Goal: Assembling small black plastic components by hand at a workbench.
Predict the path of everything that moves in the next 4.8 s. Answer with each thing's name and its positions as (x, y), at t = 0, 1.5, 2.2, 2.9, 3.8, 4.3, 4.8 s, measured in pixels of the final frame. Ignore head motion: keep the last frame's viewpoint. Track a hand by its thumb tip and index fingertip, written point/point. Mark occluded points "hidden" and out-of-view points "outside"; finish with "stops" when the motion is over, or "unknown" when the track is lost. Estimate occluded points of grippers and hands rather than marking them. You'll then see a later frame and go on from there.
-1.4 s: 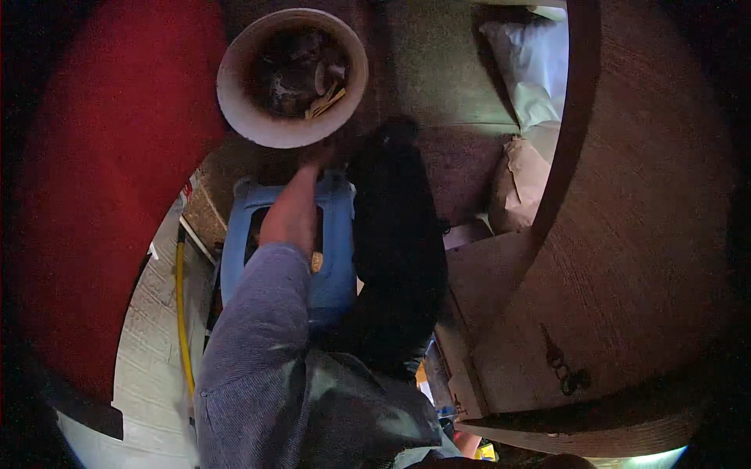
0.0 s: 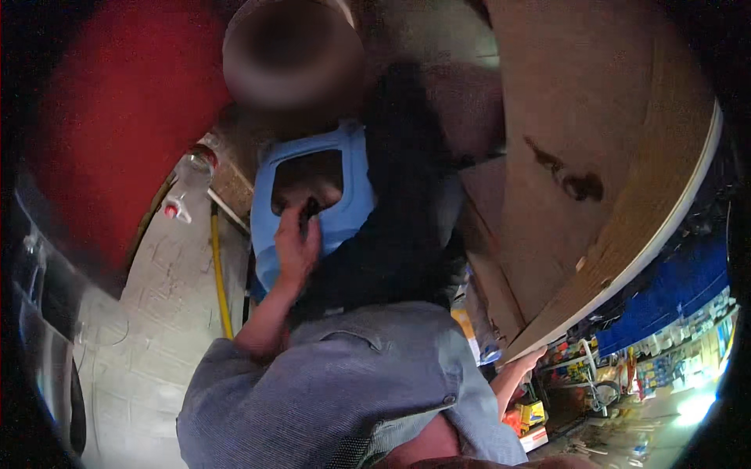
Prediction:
black plastic shell: (309, 211) (539, 321) (594, 308) (594, 308) (593, 308) (587, 317) (589, 320)
left hand: (313, 216)/(306, 196) (510, 296)/(548, 313) (663, 223)/(670, 220) (659, 221)/(669, 199) (604, 290)/(611, 292) (588, 283)/(598, 293) (589, 292)/(601, 302)
right hand: (545, 343)/(534, 342) (536, 324)/(525, 322) (539, 339)/(536, 334) (573, 320)/(583, 297) (582, 286)/(589, 271) (579, 287)/(590, 271) (576, 283)/(589, 264)

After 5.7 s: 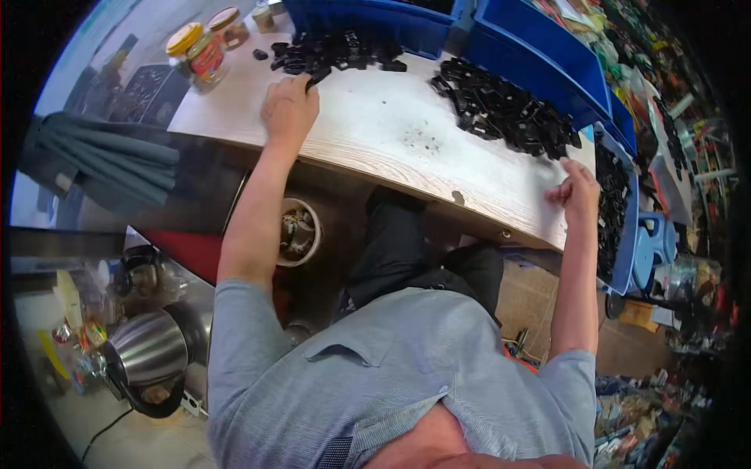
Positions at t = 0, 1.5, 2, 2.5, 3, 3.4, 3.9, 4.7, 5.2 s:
black plastic insert: (318, 76) (346, 100) (343, 92) (358, 101) (408, 120) (459, 134) (473, 146) stops
black plastic shell: hidden (498, 139) (498, 142) (495, 141) (490, 143) (464, 148) (478, 150) stops
left hand: (314, 88)/(306, 78) (341, 102)/(335, 102) (339, 96)/(333, 94) (352, 109)/(354, 100) (400, 128)/(400, 114) (447, 139)/(453, 128) (459, 147)/(469, 138) (460, 148)/(476, 141) (454, 153)/(472, 143)
right hand: (564, 160)/(563, 163) (482, 140)/(491, 132) (484, 143)/(492, 135) (483, 144)/(490, 136) (483, 145)/(485, 141) (471, 157)/(474, 155) (475, 156)/(480, 151) (471, 159)/(479, 153) (468, 158)/(471, 146)

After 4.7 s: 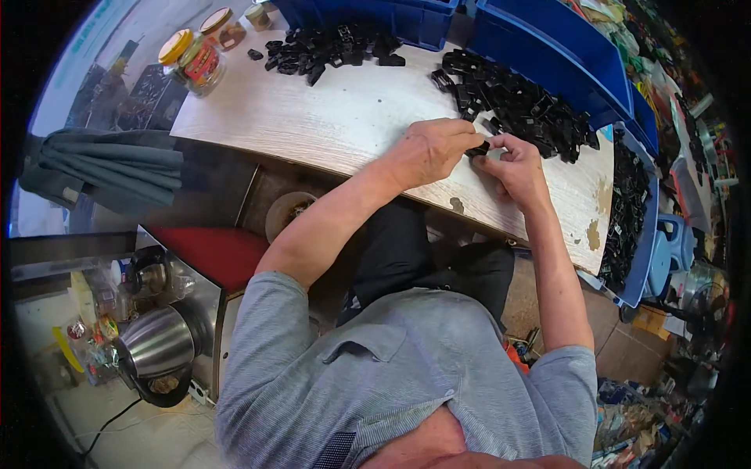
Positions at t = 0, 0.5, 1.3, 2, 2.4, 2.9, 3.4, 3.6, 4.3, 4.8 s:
black plastic insert: (476, 149) (477, 147) (472, 151) (468, 149) (589, 170) hidden hidden hidden hidden hidden
black plastic shell: (482, 149) (480, 149) (474, 151) (476, 153) (591, 176) hidden hidden hidden hidden hidden
black plastic insert: (391, 60) (391, 60) (391, 60) hidden hidden (398, 72) (383, 75) (385, 76) (407, 96) (475, 127)
left hand: (461, 148)/(480, 140) (455, 153)/(475, 143) (448, 160)/(465, 150) (410, 84)/(414, 69) (386, 55)/(386, 54) (393, 71)/(386, 74) (381, 77)/(377, 73) (378, 75)/(377, 75) (403, 103)/(401, 88) (463, 131)/(467, 116)
right hand: (475, 159)/(484, 152) (472, 157)/(476, 144) (461, 161)/(471, 151) (473, 163)/(483, 156) (591, 181)/(590, 185) (539, 160)/(545, 154) (499, 137)/(505, 129) (496, 137)/(500, 131) (478, 144)/(491, 152) (483, 139)/(487, 119)

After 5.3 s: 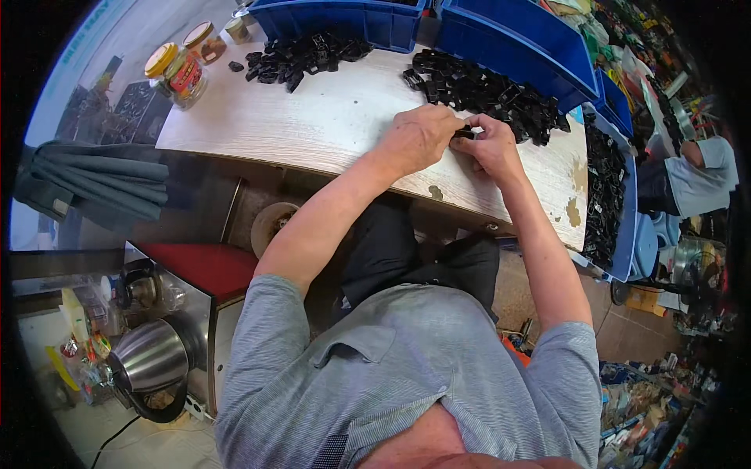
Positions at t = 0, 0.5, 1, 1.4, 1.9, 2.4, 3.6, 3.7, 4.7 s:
black plastic insert: (295, 81) (295, 81) (295, 81) (294, 78) (333, 98) (356, 100) (405, 114) (413, 117) (463, 153)
left hand: (450, 131)/(460, 124) (452, 137)/(469, 129) (449, 146)/(462, 132) (295, 86)/(288, 76) (325, 92)/(317, 89) (342, 110)/(358, 95) (400, 119)/(401, 102) (408, 124)/(408, 106) (449, 157)/(457, 144)
right hand: (453, 139)/(462, 129) (454, 140)/(462, 130) (455, 143)/(461, 134) (466, 144)/(475, 136) (588, 151)/(591, 153) (513, 138)/(521, 126) (469, 156)/(482, 156) (467, 157)/(479, 158) (466, 164)/(464, 146)

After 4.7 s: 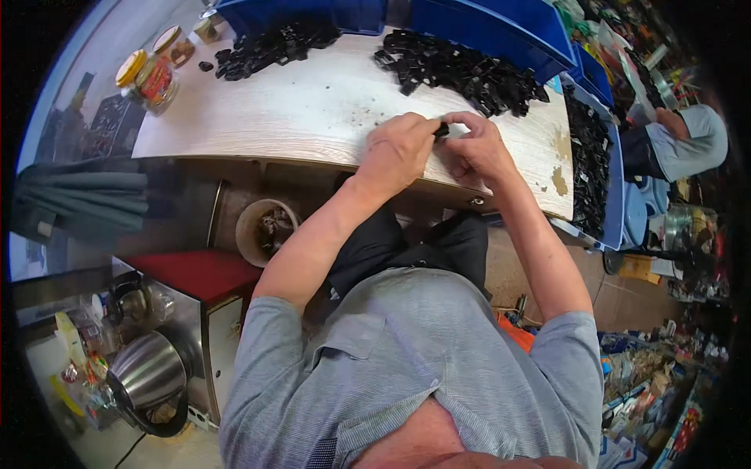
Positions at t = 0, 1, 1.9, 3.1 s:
black plastic insert: hidden hidden (330, 89) (373, 99)
black plastic shell: hidden hidden (484, 108) (465, 114)
left hand: (426, 134)/(433, 120) (379, 97)/(382, 85) (314, 78)/(307, 82) (361, 110)/(369, 96)
right hand: (444, 140)/(441, 123) (441, 147)/(445, 138) (524, 122)/(527, 120) (468, 125)/(470, 103)

